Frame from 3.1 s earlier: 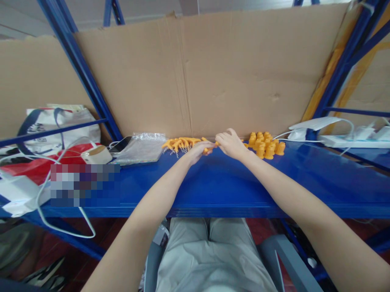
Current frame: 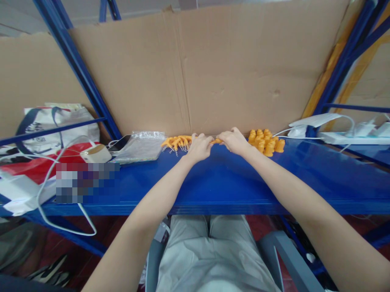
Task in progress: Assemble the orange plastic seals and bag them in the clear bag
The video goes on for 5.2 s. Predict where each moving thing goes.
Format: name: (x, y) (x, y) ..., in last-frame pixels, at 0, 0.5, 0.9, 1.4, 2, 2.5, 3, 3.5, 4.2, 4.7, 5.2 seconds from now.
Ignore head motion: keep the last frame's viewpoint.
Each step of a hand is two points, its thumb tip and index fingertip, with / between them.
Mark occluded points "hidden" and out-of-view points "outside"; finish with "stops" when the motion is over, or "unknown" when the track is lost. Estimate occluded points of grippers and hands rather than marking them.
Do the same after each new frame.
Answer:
orange T-handle with metal spiral: (211, 143) (207, 141) (200, 141) (197, 138) (197, 138) hidden hidden hidden hidden hidden hidden
orange bell-shaped sleeve: (221, 142) (243, 134) (255, 146) (258, 147) (261, 147) stops
orange T-handle with metal spiral: hidden (237, 149) (237, 149) (237, 149) (226, 153) (218, 152) (211, 145) (208, 141) (190, 139) (189, 134) (184, 137)
orange bell-shaped sleeve: hidden (230, 140) (230, 140) (230, 140) (229, 148) (227, 150) (220, 145) (219, 141) (239, 135) (251, 149) hidden
left hand: (213, 146)/(215, 145) (212, 141)/(209, 141) (201, 141)/(202, 139) (202, 145)/(201, 139) (202, 146)/(200, 139) (207, 145)/(209, 139) (209, 146)/(212, 147) (213, 141)/(210, 141) (193, 132)/(191, 135) (193, 134)/(191, 134) (188, 135)/(184, 133)
right hand: (220, 141)/(216, 142) (239, 135)/(241, 134) (249, 140)/(252, 138) (239, 140)/(241, 140) (230, 149)/(223, 151) (225, 151)/(222, 152) (216, 145)/(217, 145) (218, 141)/(216, 140) (234, 135)/(235, 133) (244, 146)/(247, 142) unknown

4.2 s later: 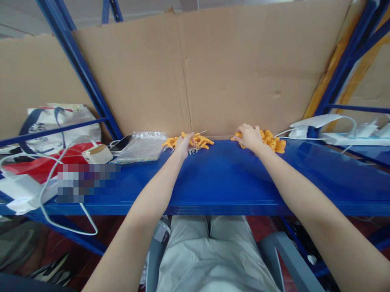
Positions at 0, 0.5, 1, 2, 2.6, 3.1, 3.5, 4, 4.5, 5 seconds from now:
orange bell-shaped sleeve: (239, 135) (251, 149) hidden hidden hidden (253, 146) stops
orange T-handle with metal spiral: (235, 140) (235, 140) (235, 140) (235, 140) (229, 138) (212, 142) (212, 143) (209, 145) (205, 151) (208, 147)
orange bell-shaped sleeve: hidden (244, 145) (244, 145) (239, 145) (239, 139) (221, 140) (220, 143) stops
left hand: (194, 133)/(192, 135) (193, 135)/(191, 134) (189, 136)/(185, 133) (198, 145)/(196, 135) (198, 143)/(200, 135) (207, 143)/(212, 140) (212, 146)/(214, 147) (211, 147)/(210, 150) (213, 145)/(208, 151) (213, 148)/(213, 150)
right hand: (235, 136)/(236, 133) (245, 146)/(248, 143) unknown

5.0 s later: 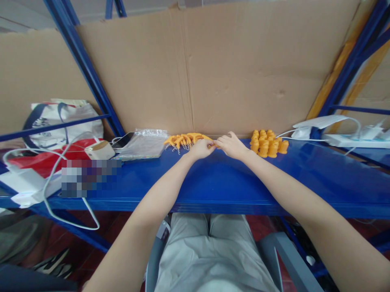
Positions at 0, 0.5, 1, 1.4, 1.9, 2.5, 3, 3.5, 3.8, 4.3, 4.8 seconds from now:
orange T-handle with metal spiral: (210, 146) (210, 143) (209, 151) (210, 144) (208, 151) (200, 138) (198, 135) stops
orange bell-shaped sleeve: (220, 144) (220, 144) (220, 144) (220, 144) (231, 137) (245, 144) stops
left hand: (214, 147)/(215, 149) (216, 146)/(214, 151) (217, 146)/(215, 151) (214, 146)/(215, 149) (218, 144)/(216, 148) (207, 137)/(206, 135) (201, 137)/(203, 136) (199, 141)/(202, 137) (196, 150)/(203, 137) (198, 151)/(203, 138) (199, 150)/(205, 142)
right hand: (217, 146)/(214, 144) (220, 142)/(215, 144) (220, 142)/(215, 144) (220, 144)/(214, 145) (228, 136)/(223, 139) (242, 140)/(244, 140) (248, 143)/(247, 140) (247, 143)/(247, 140) (246, 144)/(246, 140) (244, 144)/(242, 135) (248, 142)/(248, 142)

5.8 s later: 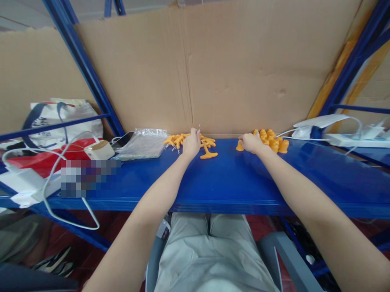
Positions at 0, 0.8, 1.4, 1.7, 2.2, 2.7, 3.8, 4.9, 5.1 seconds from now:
orange bell-shaped sleeve: (240, 145) (231, 147) (230, 146) (228, 149) (226, 151) (228, 146) (221, 147) (221, 144) (221, 144)
orange T-handle with metal spiral: (197, 138) (214, 148) (209, 152) (207, 154) (205, 153) (203, 147) (206, 148) (205, 145) (205, 144)
left hand: (198, 132)/(199, 134) (220, 147)/(219, 148) (211, 154)/(211, 154) (211, 156)/(209, 146) (206, 159)/(202, 153) (206, 151)/(203, 147) (208, 150)/(205, 147) (208, 146)/(205, 145) (209, 146)/(205, 144)
right hand: (242, 141)/(238, 142) (230, 146)/(228, 142) (230, 149)/(228, 145) (231, 150)/(226, 148) (227, 152)/(222, 150) (230, 148)/(224, 146) (222, 147)/(222, 146) (223, 144)/(224, 143) (222, 145)/(225, 142)

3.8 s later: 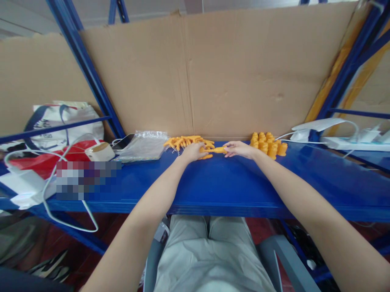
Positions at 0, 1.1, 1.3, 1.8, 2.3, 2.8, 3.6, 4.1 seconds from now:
right hand: (222, 149)/(222, 148) (222, 147)/(223, 146) (222, 148)/(224, 145) (220, 142)/(226, 151) (222, 138)/(225, 150) (221, 143)/(225, 151) (223, 140)/(227, 152) (223, 139)/(227, 154)

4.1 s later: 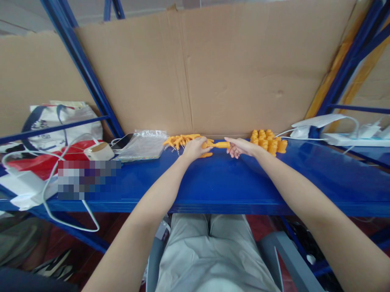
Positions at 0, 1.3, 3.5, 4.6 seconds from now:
orange bell-shaped sleeve: (222, 145) (247, 133) hidden (248, 134)
orange T-handle with metal spiral: (207, 145) (250, 120) stops
orange T-handle with metal spiral: (207, 155) (207, 155) (207, 154) (205, 143)
orange bell-shaped sleeve: hidden hidden (244, 143) (237, 148)
left hand: (210, 147)/(206, 144) (208, 144)/(210, 136) (206, 150)/(207, 155) (201, 148)/(206, 150)
right hand: (223, 137)/(227, 152) (244, 128)/(245, 128) (239, 140)/(238, 135) (230, 146)/(236, 144)

